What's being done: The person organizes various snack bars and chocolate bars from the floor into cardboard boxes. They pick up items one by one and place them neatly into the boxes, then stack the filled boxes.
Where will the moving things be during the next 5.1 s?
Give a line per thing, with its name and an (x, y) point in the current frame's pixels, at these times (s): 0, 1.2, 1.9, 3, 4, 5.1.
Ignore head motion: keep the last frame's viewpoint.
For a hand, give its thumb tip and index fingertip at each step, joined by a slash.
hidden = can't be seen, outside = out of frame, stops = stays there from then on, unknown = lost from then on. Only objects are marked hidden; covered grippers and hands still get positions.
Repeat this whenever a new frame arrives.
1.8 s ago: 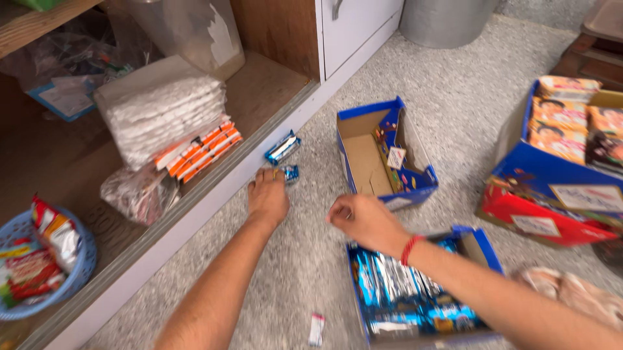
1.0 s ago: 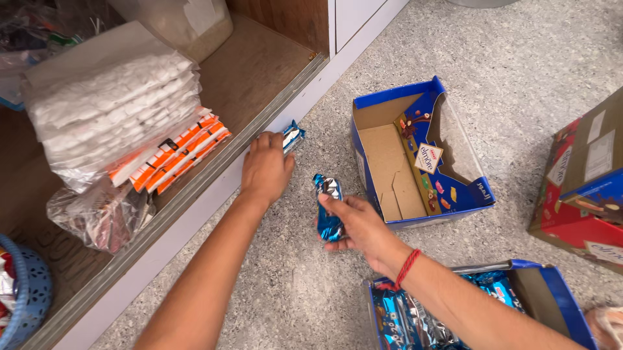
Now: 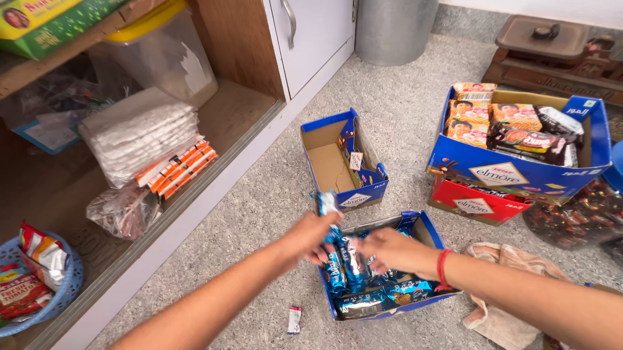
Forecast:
blue and silver snack packet: (353, 262) (541, 85) stops
blue and silver snack packet: (329, 214) (505, 80) stops
blue cardboard box of blue snack packets: (385, 267) (382, 275) (378, 273) (377, 274) (380, 241) (523, 107)
left hand: (340, 215)/(336, 230) (327, 298)/(324, 247) (327, 267)/(309, 231) (345, 274)/(317, 247) (305, 203)/(285, 163) (464, 86)/(441, 84)
right hand: (352, 240)/(361, 254) (421, 233)/(414, 217) (425, 268)/(439, 250) (383, 256)/(407, 216) (456, 243)/(463, 256) (621, 93)/outside

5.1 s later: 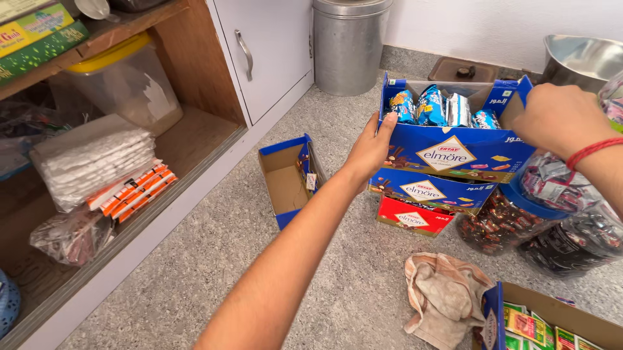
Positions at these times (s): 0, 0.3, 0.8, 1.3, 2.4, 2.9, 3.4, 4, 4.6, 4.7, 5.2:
empty blue cardboard box: (290, 180) (290, 180) (302, 201) (331, 257) (336, 279) (338, 275) (336, 278) (353, 272) stops
small white and pink candy sachet: (250, 336) (250, 336) (250, 336) (250, 336) outside outside (324, 319) (402, 146) (349, 117) (350, 122) (337, 143)
left hand: (393, 113)/(382, 109) (369, 130)/(363, 142) (309, 252)/(318, 243) (283, 245)/(296, 228) (254, 333)/(248, 320) outside/(267, 327) outside (407, 163)/(396, 162) (333, 120)/(340, 117) (338, 124)/(344, 122) (325, 140)/(330, 136)
right hand: (523, 118)/(542, 124) (518, 97)/(533, 93) (369, 227)/(363, 214) (392, 258)/(368, 221) (379, 246)/(382, 234) (373, 252)/(374, 240) (361, 265)/(359, 257) (427, 148)/(423, 144) (360, 121)/(354, 111) (362, 120)/(353, 112) (346, 145)/(344, 141)

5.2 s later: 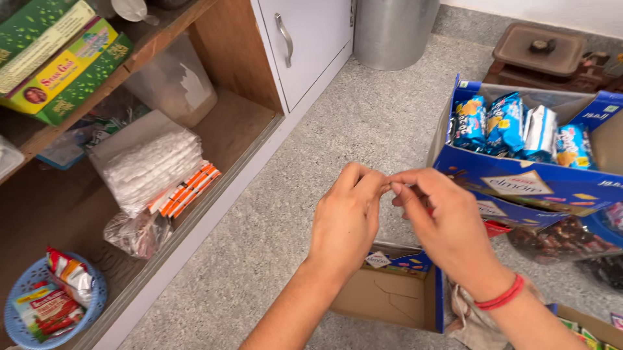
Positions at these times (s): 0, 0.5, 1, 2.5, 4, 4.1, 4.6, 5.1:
small white and pink candy sachet: (390, 185) (392, 181) (382, 171) (368, 187) (372, 183) (373, 179) (375, 187) (377, 191)
left hand: (379, 187)/(385, 183) (370, 202)/(386, 184) (372, 179)/(372, 171) (362, 181)/(363, 176) (371, 185)/(366, 185) (370, 185)/(367, 186) (372, 191)/(367, 195) (369, 188)/(370, 183)
right hand: (400, 189)/(397, 181) (393, 183)/(385, 181) (404, 165)/(389, 163) (381, 179)/(374, 174) (383, 185)/(376, 169) (387, 184)/(380, 172) (379, 190)/(382, 181) (391, 189)/(383, 179)

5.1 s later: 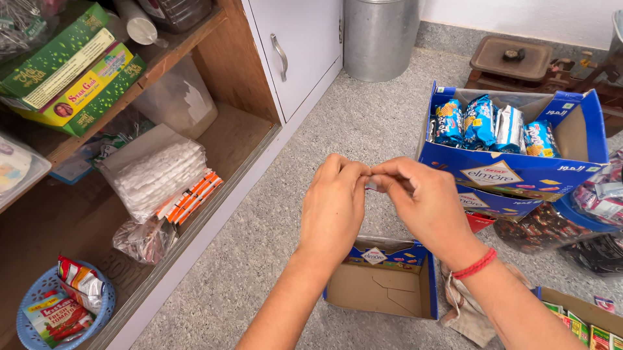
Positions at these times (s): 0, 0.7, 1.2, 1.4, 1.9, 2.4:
small white and pink candy sachet: (371, 183) (368, 191) (380, 159) (393, 160) (388, 204) hidden
left hand: (363, 179)/(364, 175) (362, 177)/(365, 185) (344, 173)/(342, 138) (365, 173)/(366, 161) (355, 174)/(369, 163) (425, 206)/(436, 195)
right hand: (383, 180)/(376, 172) (385, 191)/(375, 183) (400, 157)/(396, 158) (412, 157)/(406, 159) (379, 208)/(374, 181) (453, 154)/(439, 159)

